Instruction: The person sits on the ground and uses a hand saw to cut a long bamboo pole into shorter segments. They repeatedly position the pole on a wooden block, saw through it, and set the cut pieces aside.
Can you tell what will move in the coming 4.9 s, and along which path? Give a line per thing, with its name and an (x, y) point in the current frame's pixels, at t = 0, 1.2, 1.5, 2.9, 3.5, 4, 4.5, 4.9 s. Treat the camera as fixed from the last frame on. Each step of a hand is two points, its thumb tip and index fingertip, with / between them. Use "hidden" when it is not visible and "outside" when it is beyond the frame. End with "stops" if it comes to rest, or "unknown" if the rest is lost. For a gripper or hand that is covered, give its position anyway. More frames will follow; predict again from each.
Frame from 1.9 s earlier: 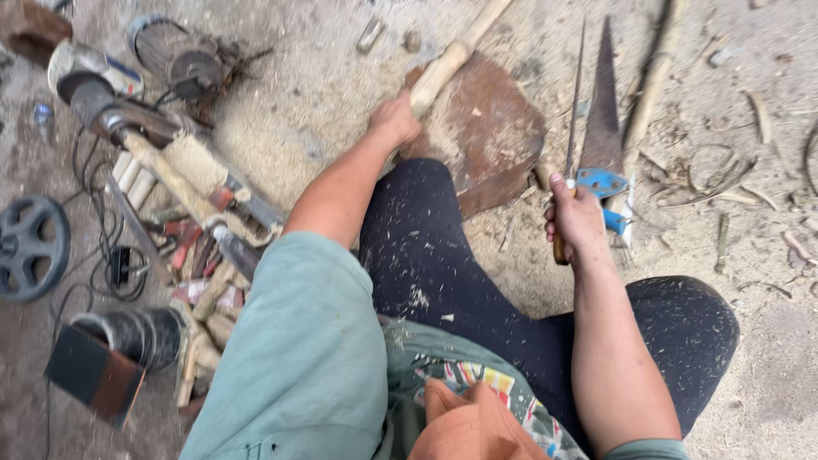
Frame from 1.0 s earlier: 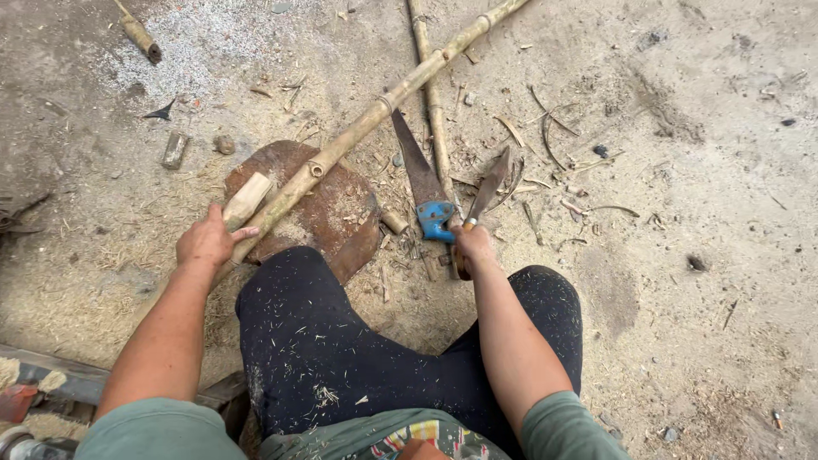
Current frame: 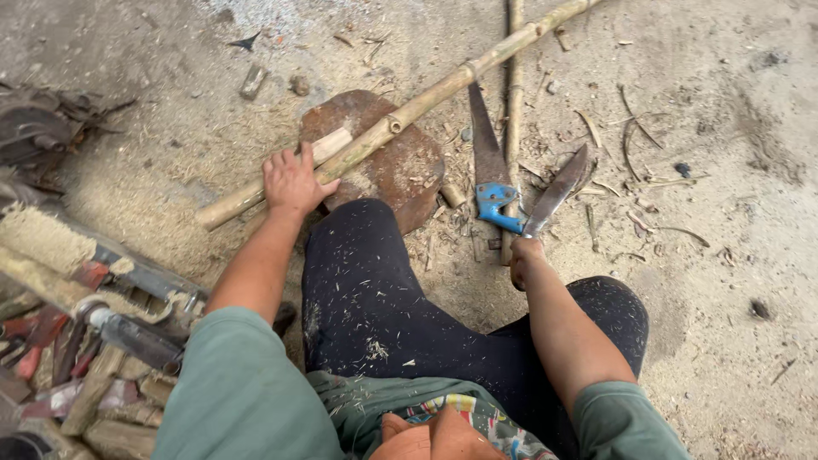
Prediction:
long bamboo pole: (415, 110) (457, 97) (454, 66) hidden hidden (487, 125) (434, 131) (448, 114)
short whittled bamboo piece: (288, 172) (355, 190) (350, 120) outside outside (385, 156) (303, 172) (338, 155)
machete with wooden handle: (550, 204) (583, 174) stops
left hand: (340, 183)/(301, 140) (388, 206)/(347, 174) (397, 107)/(380, 103) (495, 28)/outside (441, 49)/outside (406, 167)/(399, 138) (343, 182)/(332, 154) (369, 154)/(365, 121)
right hand: (506, 242)/(505, 245) (451, 133)/(460, 106) (417, 120)/(412, 91) unknown

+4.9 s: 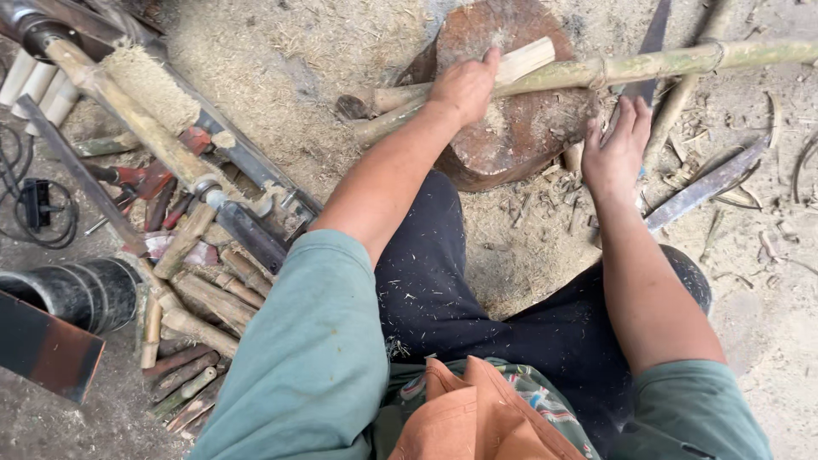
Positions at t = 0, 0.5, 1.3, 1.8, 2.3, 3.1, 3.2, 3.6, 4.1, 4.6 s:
long bamboo pole: (601, 72) (577, 53) (581, 65) (565, 60) (537, 63) (493, 64) (488, 63) (495, 52) (504, 62) (478, 68)
short whittled bamboo piece: (460, 92) (364, 50) (339, 120) stops
hand saw with blue handle: (643, 79) (643, 79) (624, 120) (714, 145) (238, 33) (167, 69) (206, 86) (219, 87) (202, 85) (245, 84)
left hand: (479, 90)/(490, 45) (381, 72)/(355, 31) (414, 100)/(415, 74) (425, 101)/(425, 80) (430, 134)/(418, 97) (409, 123)/(416, 115) (404, 127)/(412, 121) (400, 132)/(408, 122) (398, 128)/(405, 118) (397, 126)/(405, 115)
right hand: (594, 126)/(627, 104) (640, 232)/(677, 224) (580, 258)/(607, 237) (669, 324)/(663, 334) (484, 230)/(494, 243) (470, 239)/(488, 250) (466, 254)/(487, 253) (458, 250)/(478, 248) (461, 229)/(481, 243) (446, 193)/(464, 212)

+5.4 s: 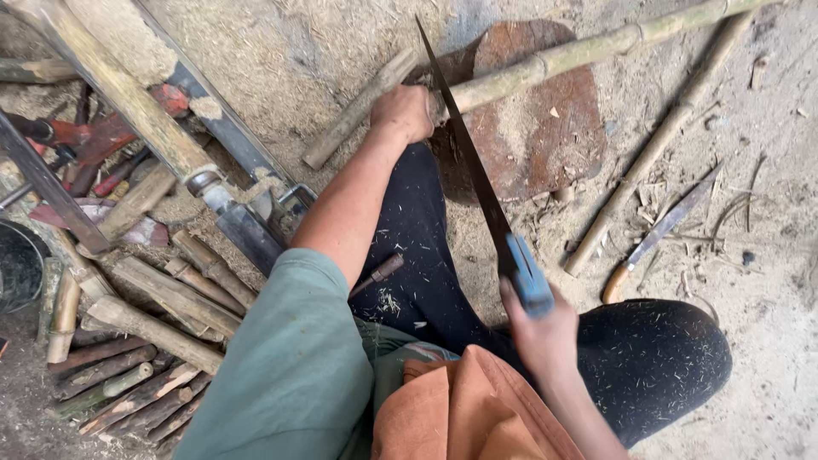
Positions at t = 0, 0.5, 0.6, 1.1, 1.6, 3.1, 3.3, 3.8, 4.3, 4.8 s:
long bamboo pole: (582, 52) (589, 44) (600, 45) (574, 69) (537, 74) (655, 44) (624, 56) (628, 59) (617, 56) (638, 61)
hand saw with blue handle: (486, 192) (476, 158) (461, 117) (473, 131) (482, 136) (506, 206) (504, 211) (489, 174) (474, 126) (480, 137)
left hand: (412, 123)/(421, 119) (418, 121)/(421, 122) (421, 127)/(425, 121) (427, 138)/(423, 122) (439, 138)/(425, 120) (440, 137)/(438, 125) (438, 127)/(437, 129) (433, 131)/(433, 130) stops
right hand: (499, 276)/(515, 283) (494, 247)/(509, 247) (483, 216)/(498, 222) (490, 241)/(504, 243) (499, 247)/(514, 248) (519, 303)/(531, 295) (519, 298)/(532, 288) (510, 263)/(523, 267) (502, 248)/(516, 258) (503, 236)/(512, 248)

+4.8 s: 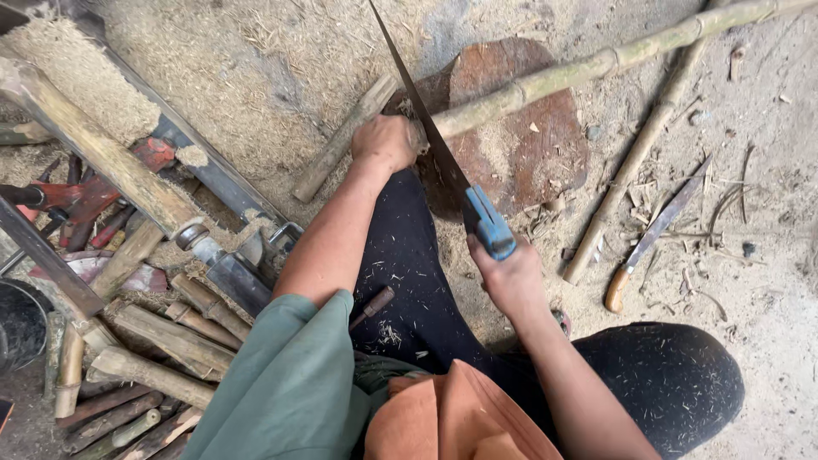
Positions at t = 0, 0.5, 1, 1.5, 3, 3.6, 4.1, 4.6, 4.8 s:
long bamboo pole: (588, 69) (596, 67) (598, 52) (581, 58) (572, 70) (576, 69) (577, 81) (602, 84) (588, 81)
hand saw with blue handle: (444, 153) (444, 153) (448, 174) (446, 173) (442, 148) (448, 164) (444, 158) (446, 152) (488, 294)
left hand: (395, 150)/(397, 149) (397, 144)/(398, 153) (396, 148)/(400, 153) (399, 146)/(403, 147) (398, 141)/(399, 149) (403, 144)/(404, 144) (407, 145)/(403, 139) (407, 152)/(401, 142) (407, 165)/(399, 148)
right hand: (474, 248)/(486, 258) (474, 255)/(486, 259) (479, 289)/(493, 285) (474, 293)/(487, 283) (472, 253)/(487, 258) (477, 274)/(491, 281) (468, 246)/(482, 246) (463, 240)/(477, 247) (498, 375)/(511, 365)

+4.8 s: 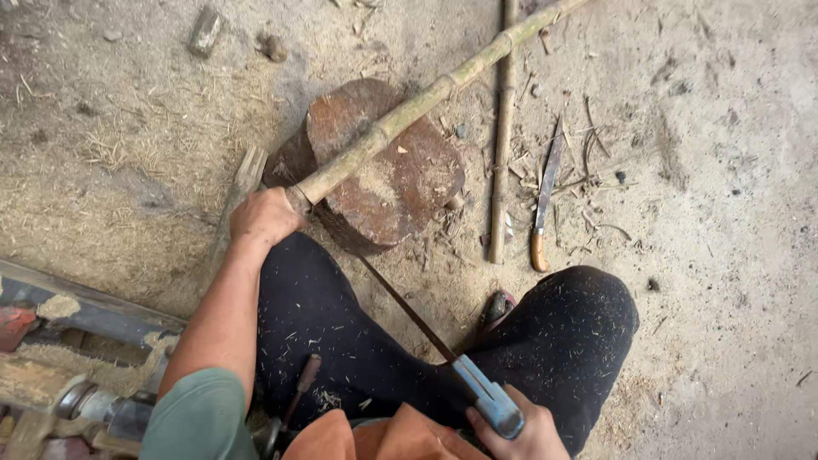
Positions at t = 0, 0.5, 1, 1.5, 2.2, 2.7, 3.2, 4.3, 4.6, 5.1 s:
long bamboo pole: (435, 93) (431, 106) (436, 104) (429, 111) (418, 105) (408, 112) (401, 127) (408, 110) (421, 108) (417, 113)
hand saw with blue handle: (422, 326) (412, 304) (415, 308) (399, 301) (416, 309) (423, 325) (428, 331) (431, 327) (334, 220) (329, 212)
left hand: (304, 229)/(290, 215) (301, 208)/(299, 198) (302, 214)/(298, 206) (305, 225)/(301, 215) (307, 220)/(298, 205) (308, 231)/(297, 213) (301, 220)/(296, 209) (306, 226)/(297, 210) (312, 227)/(302, 208) (305, 222)/(298, 207)
right hand: (457, 402)/(468, 385) (452, 392)/(461, 368) (450, 382)/(462, 360) (437, 373)/(449, 356) (452, 384)/(465, 359) (460, 399)/(469, 374) (466, 407)/(474, 383) (470, 403)/(478, 377) (383, 282)/(401, 278) (386, 287)/(401, 281)

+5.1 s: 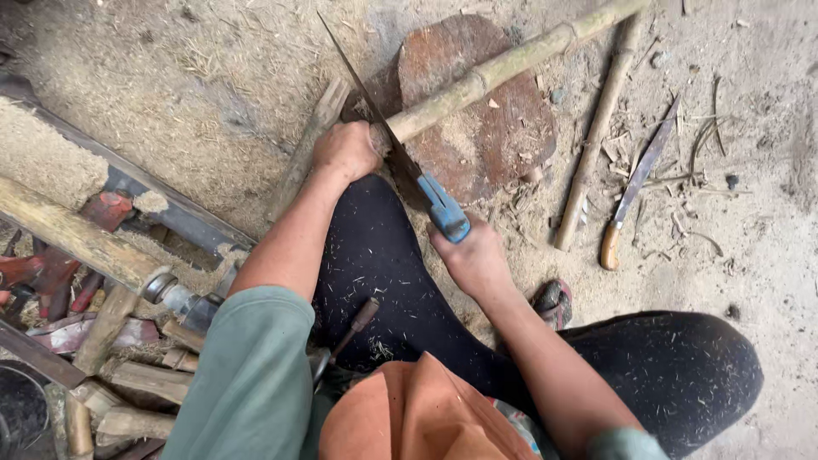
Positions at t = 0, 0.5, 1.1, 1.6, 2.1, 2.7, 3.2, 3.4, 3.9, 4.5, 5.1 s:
long bamboo pole: (511, 63) (511, 50) (527, 46) (520, 64) (520, 51) (529, 50) (535, 54) (530, 51) (556, 50) (538, 53) (478, 33)
hand saw with blue handle: (401, 153) (400, 148) (401, 145) (404, 147) (411, 168) (399, 150) (417, 182) (415, 181) (399, 164) (429, 201) (452, 225)
left hand: (373, 162)/(368, 145) (377, 160)/(371, 146) (376, 161)/(371, 144) (373, 157)/(373, 144) (368, 156)/(370, 139) (371, 160)/(370, 143) (379, 169)/(371, 153) (375, 164)/(370, 145) (375, 171)/(373, 150) (383, 159)/(381, 161) (367, 122)/(360, 135)
right hand: (445, 240)/(459, 238) (446, 237)/(462, 243) (434, 228)/(450, 232) (443, 234)/(462, 234) (453, 257)/(468, 257) (440, 235)/(455, 236) (457, 269)/(473, 265) (454, 278)/(469, 268) (436, 246)/(456, 246) (461, 292)/(482, 290) (486, 325)/(510, 319)

